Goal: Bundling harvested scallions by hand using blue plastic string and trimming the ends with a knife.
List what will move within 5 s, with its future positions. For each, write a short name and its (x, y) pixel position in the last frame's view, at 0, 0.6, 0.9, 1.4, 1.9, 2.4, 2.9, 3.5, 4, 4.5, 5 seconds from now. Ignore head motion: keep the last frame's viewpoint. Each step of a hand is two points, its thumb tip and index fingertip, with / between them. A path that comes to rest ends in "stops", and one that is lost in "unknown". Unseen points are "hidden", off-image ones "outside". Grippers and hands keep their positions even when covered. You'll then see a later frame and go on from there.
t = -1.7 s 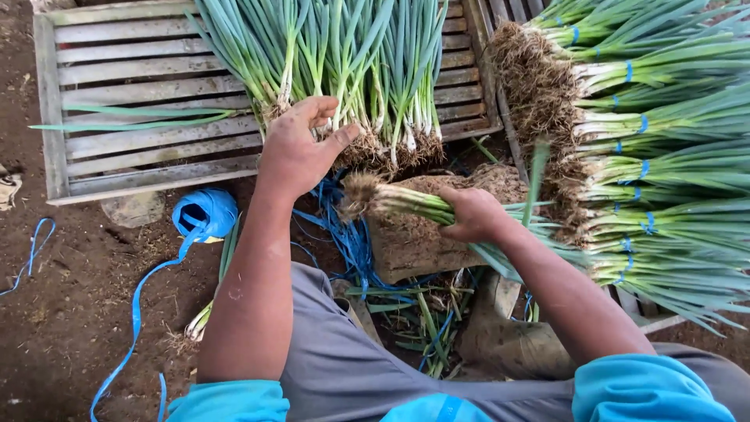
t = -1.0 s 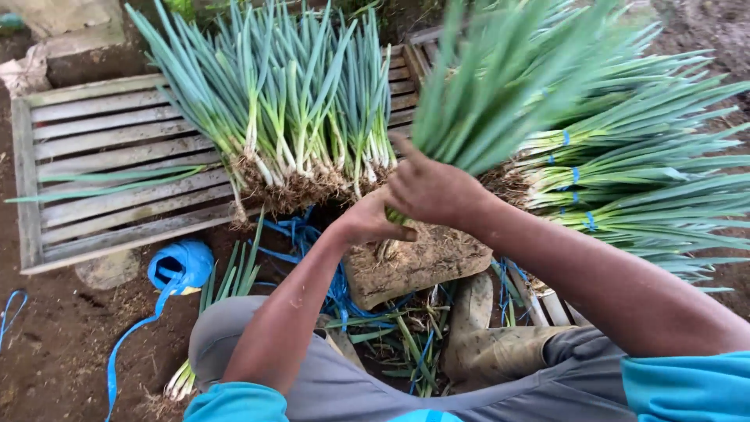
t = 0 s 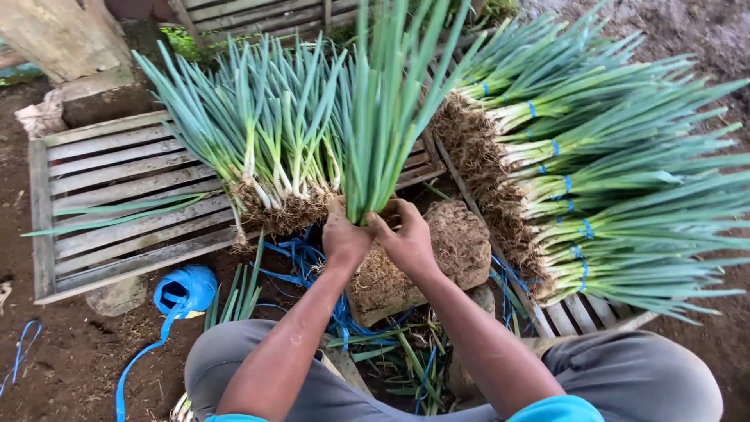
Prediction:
bunch of scallions: (373, 164) (350, 162) (355, 165) (365, 179) (368, 187) (354, 187) (373, 188) stops
piece of blue plastic string: hidden (502, 267) (501, 241) (458, 225) (412, 227) (476, 257) (473, 261) (483, 270) (485, 269) (488, 230) (424, 234)
left hand: (377, 218)/(357, 206) (381, 209)/(368, 195) (389, 214)/(374, 201) (405, 231)/(398, 223) (410, 232)/(400, 226) (394, 230)/(389, 224) (408, 232)/(403, 224) (411, 233)/(405, 226) (411, 231)/(404, 223) (414, 232)/(411, 226) (422, 231)/(409, 222)
right hand: (367, 216)/(380, 210) (503, 282)/(509, 261) (502, 250)/(503, 250) (456, 226)/(456, 229) (418, 226)/(415, 230) (508, 261)/(519, 265) (501, 287)/(510, 277) (503, 287)/(507, 275) (510, 296)/(510, 301) (498, 228)/(495, 228) (434, 239)/(436, 239)

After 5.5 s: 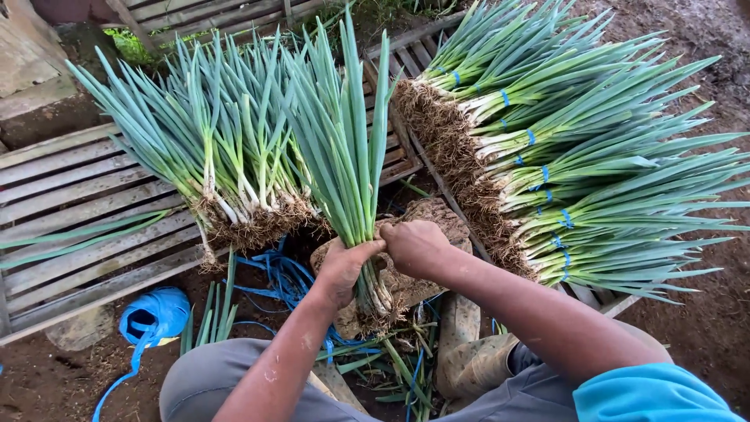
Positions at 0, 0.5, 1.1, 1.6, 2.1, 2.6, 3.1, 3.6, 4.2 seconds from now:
bunch of scallions: (348, 199) (327, 194) (338, 202) (338, 198) (348, 212) (367, 220) (393, 234) stops
piece of blue plastic string: (382, 239) (381, 233) (383, 248) (374, 246) (376, 252) (380, 261) (386, 268) (392, 274) (396, 274)
left hand: (390, 240)/(380, 234) (364, 233)/(356, 230) (376, 233)/(368, 227) (362, 238)/(348, 244) (365, 247)/(352, 245) (380, 227)/(360, 250) (389, 275)/(374, 264) (395, 281)/(390, 267) (391, 271)/(391, 269)
right hand: (389, 248)/(396, 248) (401, 237)/(404, 239) (389, 236)/(392, 234) (389, 250)/(390, 249) (392, 254)/(398, 252) (389, 265)/(395, 264) (394, 266)/(402, 268) (388, 268)/(392, 269) (396, 250)/(393, 254)

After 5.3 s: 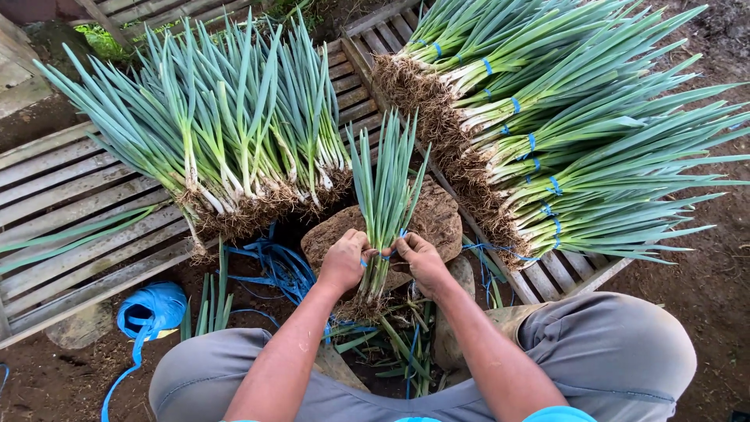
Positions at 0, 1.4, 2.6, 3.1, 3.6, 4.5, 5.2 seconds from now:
bunch of scallions: (381, 220) (380, 230) (364, 203) (367, 215) (372, 219) (384, 217) (377, 219)
piece of blue plastic string: (381, 256) (383, 255) (371, 241) (380, 253) stops
left hand: (374, 251)/(365, 254) (368, 253)/(365, 262) (367, 235)/(362, 241) (381, 250)/(374, 246) (371, 260)/(363, 252) (384, 247)/(381, 250) (360, 236)/(364, 242)
right hand: (398, 237)/(396, 247) (417, 242)/(413, 249) (401, 235)/(405, 233) (381, 260)/(382, 247) (387, 255)/(388, 252) (387, 253)/(387, 250) (393, 240)/(391, 242)

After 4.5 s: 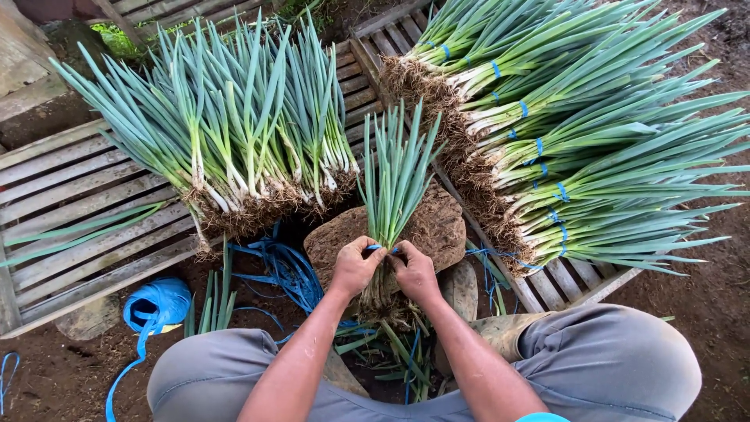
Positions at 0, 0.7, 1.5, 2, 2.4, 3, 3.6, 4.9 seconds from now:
left hand: (385, 250)/(382, 253) (362, 239)/(365, 245) (351, 243)/(356, 246) (360, 242)/(362, 247) (369, 241)/(369, 246) (374, 251)/(375, 254) (379, 262)/(384, 251) (371, 250)/(358, 240)
right hand: (388, 257)/(388, 253) (394, 243)/(392, 245) (389, 252)/(389, 253) (376, 256)/(377, 257) (372, 257)/(374, 256) (373, 259)/(377, 259) (384, 246)/(387, 245) (378, 259)/(384, 258)

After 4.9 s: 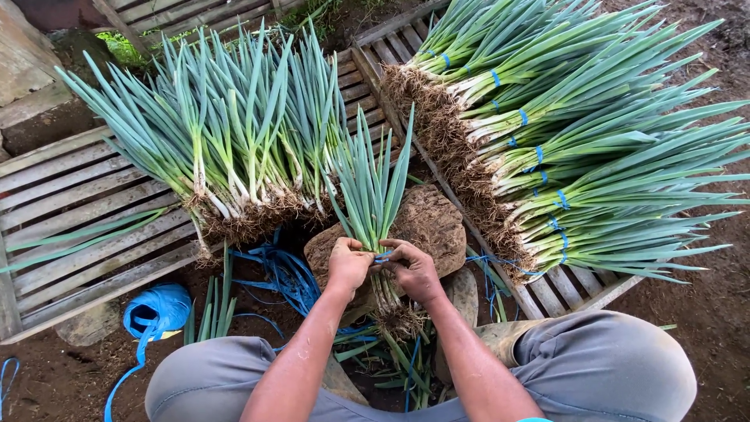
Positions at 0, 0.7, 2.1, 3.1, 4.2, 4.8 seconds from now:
left hand: (371, 255)/(359, 245) (376, 255)/(368, 248) (382, 261)/(381, 260) (374, 261)/(373, 260) (379, 264)/(373, 273) (375, 260)/(375, 258)
right hand: (378, 264)/(385, 263) (379, 261)/(380, 260) (376, 255)/(380, 248) (380, 248)/(388, 246) (380, 259)/(372, 255) (391, 257)/(384, 250)

